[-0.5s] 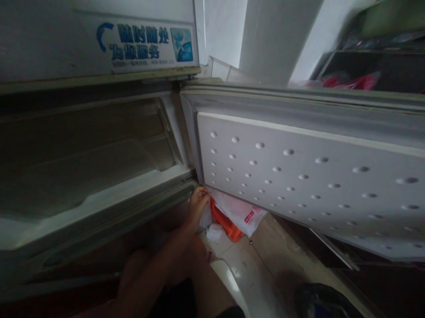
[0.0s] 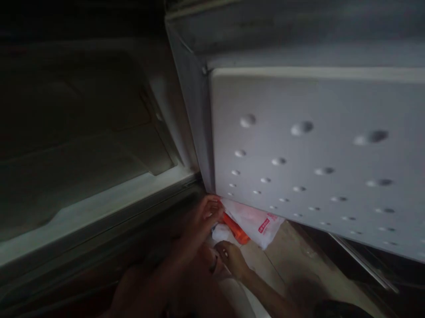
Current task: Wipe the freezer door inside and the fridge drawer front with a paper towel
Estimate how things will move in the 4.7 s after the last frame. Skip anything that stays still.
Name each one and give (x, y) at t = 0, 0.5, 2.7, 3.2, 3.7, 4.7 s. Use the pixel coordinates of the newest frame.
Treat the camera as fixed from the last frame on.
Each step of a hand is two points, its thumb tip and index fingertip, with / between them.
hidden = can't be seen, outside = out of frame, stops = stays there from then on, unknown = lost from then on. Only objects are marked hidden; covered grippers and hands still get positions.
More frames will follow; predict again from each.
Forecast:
white paper towel: (222, 234) (222, 234) (222, 234) (222, 234) (222, 234) (230, 213)
right hand: (218, 249)/(216, 251) (217, 245)/(220, 242) unknown

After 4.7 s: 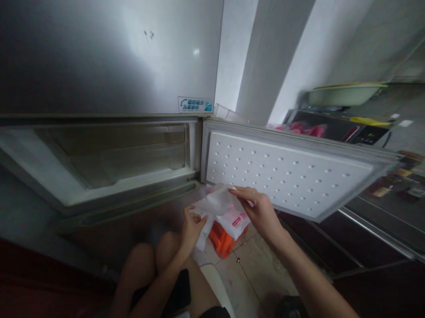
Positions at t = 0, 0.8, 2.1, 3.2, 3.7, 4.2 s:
white paper towel: (212, 210) (237, 212) (211, 216) (216, 206) (219, 207) (207, 216)
left hand: (205, 216)/(195, 207) (233, 202)/(225, 208) (228, 193)/(225, 195) (224, 189)/(222, 188) (220, 191)/(220, 188) (222, 191)/(220, 192)
right hand: (239, 198)/(225, 192) (267, 198)/(258, 186) (232, 199)/(223, 193) (228, 193)/(224, 195) (225, 190)/(223, 200) (225, 198)/(222, 195)

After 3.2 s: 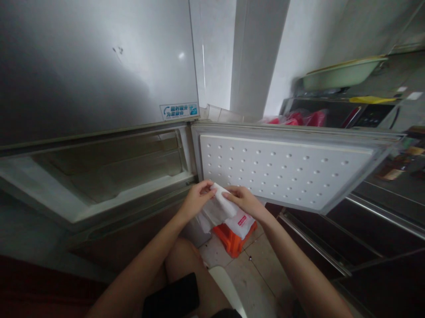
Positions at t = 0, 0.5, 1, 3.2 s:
white paper towel: (217, 208) (218, 206) (206, 217) (232, 201)

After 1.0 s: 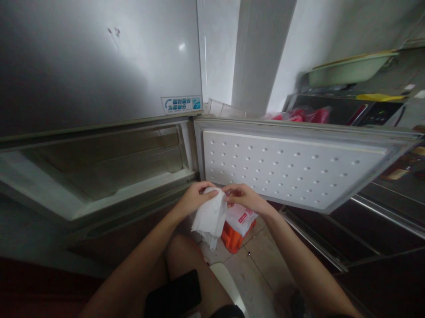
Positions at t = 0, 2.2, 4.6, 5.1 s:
white paper towel: (210, 216) (237, 200) (214, 226) (205, 212)
left hand: (220, 193)/(218, 193) (228, 188)/(225, 188) unknown

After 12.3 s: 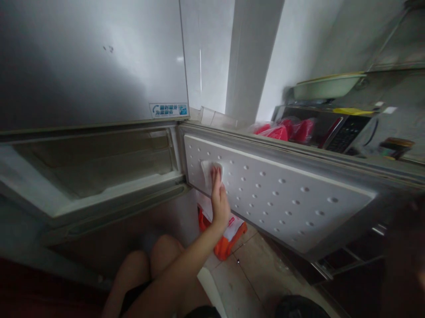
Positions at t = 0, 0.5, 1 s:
white paper towel: (211, 172) (194, 151) (335, 185)
freezer door with dimpled white liner: hidden (268, 191) (253, 186)
left hand: (222, 185)/(219, 169) (205, 156)/(205, 138) (333, 218)/(367, 208)

